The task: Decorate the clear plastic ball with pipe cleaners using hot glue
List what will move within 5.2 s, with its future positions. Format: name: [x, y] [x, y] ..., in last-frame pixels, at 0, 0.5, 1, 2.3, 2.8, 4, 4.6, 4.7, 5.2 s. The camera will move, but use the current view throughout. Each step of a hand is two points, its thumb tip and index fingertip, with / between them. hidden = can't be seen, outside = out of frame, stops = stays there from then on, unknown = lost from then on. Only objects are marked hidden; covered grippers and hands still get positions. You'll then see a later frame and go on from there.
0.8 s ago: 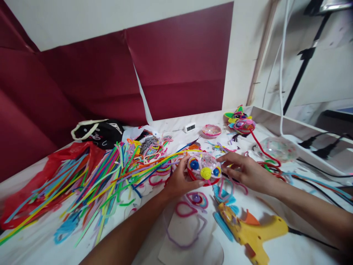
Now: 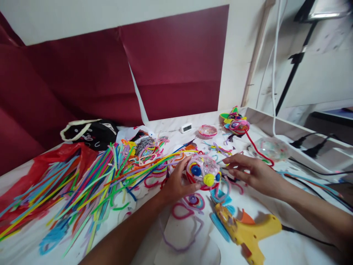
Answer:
left hand: [200, 186]/[191, 157] [202, 185]/[194, 157] [204, 186]/[197, 158] [201, 182]/[200, 161] [200, 181]/[198, 161] [202, 181]/[198, 162] [198, 178]/[199, 162] stops
right hand: [230, 170]/[223, 165] [264, 223]/[237, 199] [255, 236]/[233, 219] [217, 187]/[208, 173] [216, 187]/[206, 173] [205, 180]/[209, 176] [205, 179]/[209, 174] [205, 179]/[207, 171] [206, 178]/[200, 170]

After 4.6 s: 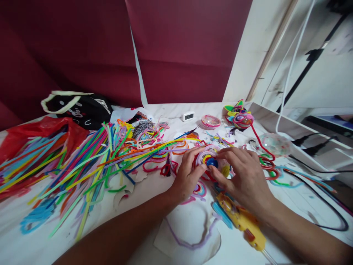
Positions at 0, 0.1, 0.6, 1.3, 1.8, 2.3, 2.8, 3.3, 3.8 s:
clear plastic ball decorated with blue eyes and yellow nose: [210, 161] [210, 161] [208, 157] [208, 154] [214, 160] [212, 163] stops
left hand: [203, 166]/[205, 150] [202, 165]/[205, 149] [203, 165]/[204, 149] [203, 162]/[201, 146] [203, 162]/[201, 148] [203, 165]/[201, 149] [192, 153]/[193, 149] [170, 140]/[171, 150] [84, 160]/[78, 161]
right hand: [212, 167]/[217, 162] [212, 167]/[215, 159] [214, 166]/[207, 157] [213, 163]/[207, 157] [234, 160]/[226, 157] [235, 167]/[235, 167] [236, 170]/[238, 172] [237, 173]/[241, 176] [231, 177]/[232, 177]

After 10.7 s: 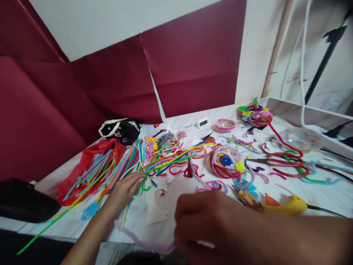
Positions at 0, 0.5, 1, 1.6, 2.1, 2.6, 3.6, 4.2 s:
long lilac pipe cleaner: [149, 245] [226, 146] [239, 124] [240, 131] [232, 133] [229, 127] [225, 131] [223, 136]
left hand: [143, 180]/[147, 177] [215, 154]/[220, 143] [223, 131]/[226, 123] [223, 137]/[233, 131] [217, 135]/[224, 131] [217, 131]/[218, 128] [219, 135]/[215, 140] [218, 140]/[218, 144]
right hand: [182, 258]/outside [251, 154]/[248, 156] [260, 125]/[254, 135] [252, 138]/[250, 146] [245, 136]/[248, 145] [241, 130]/[244, 135] [234, 134]/[231, 134] [231, 134]/[230, 137]

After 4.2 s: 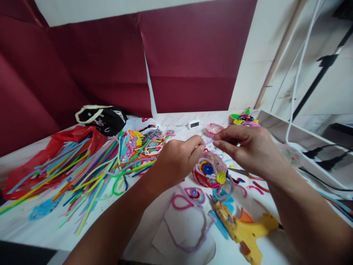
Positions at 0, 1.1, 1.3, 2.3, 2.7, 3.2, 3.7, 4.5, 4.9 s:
clear plastic ball decorated with blue eyes and yellow nose: [210, 170] [210, 170] [210, 170] [210, 170] [209, 169] [204, 165] [206, 166] [207, 167] [208, 169]
long lilac pipe cleaner: [208, 144] [190, 163] [189, 163] [189, 159] [184, 160] stops
left hand: [202, 148]/[202, 152] [195, 175]/[195, 178] [195, 174]/[194, 177] [188, 165]/[184, 167] [193, 171]/[191, 165] [193, 169]/[189, 163] [195, 170]/[191, 164] [195, 172]/[192, 163] [191, 169]/[189, 157]
right hand: [217, 143]/[215, 146] [206, 157]/[204, 159] [207, 156]/[203, 157] [235, 161]/[226, 156] [229, 178]/[221, 162] [223, 174]/[218, 157] [224, 177]/[220, 158] [226, 176]/[222, 160] [228, 174]/[223, 160]

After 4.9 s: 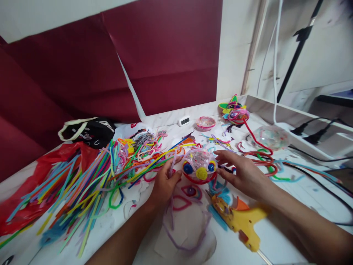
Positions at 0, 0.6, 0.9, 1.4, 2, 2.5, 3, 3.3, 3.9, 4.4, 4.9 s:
long lilac pipe cleaner: [173, 163] [176, 162] [176, 162] [176, 163] [179, 162] [179, 163] [169, 159] [166, 164] [129, 171] stops
kinked lilac pipe cleaner: [188, 251] [188, 251] [188, 251] [188, 251] [188, 251] [188, 251] [188, 251] [188, 251] [202, 192] [205, 184] [204, 186]
left hand: [183, 169]/[180, 157] [183, 172]/[181, 158] [183, 172]/[182, 159] [181, 170]/[179, 157] [184, 172]/[181, 159] [183, 172]/[181, 159] [170, 163]/[174, 159] [166, 171]/[172, 166] [190, 210]/[199, 199] [181, 185]/[185, 177] [171, 177]/[176, 175]
right hand: [219, 168]/[213, 154] [220, 168]/[213, 156] [220, 169]/[212, 156] [221, 168]/[214, 156] [220, 166]/[213, 154] [223, 168]/[214, 156] [231, 154]/[226, 146] [238, 167]/[231, 159] [212, 207]/[203, 209] [233, 196]/[230, 196] [237, 196]/[237, 206]

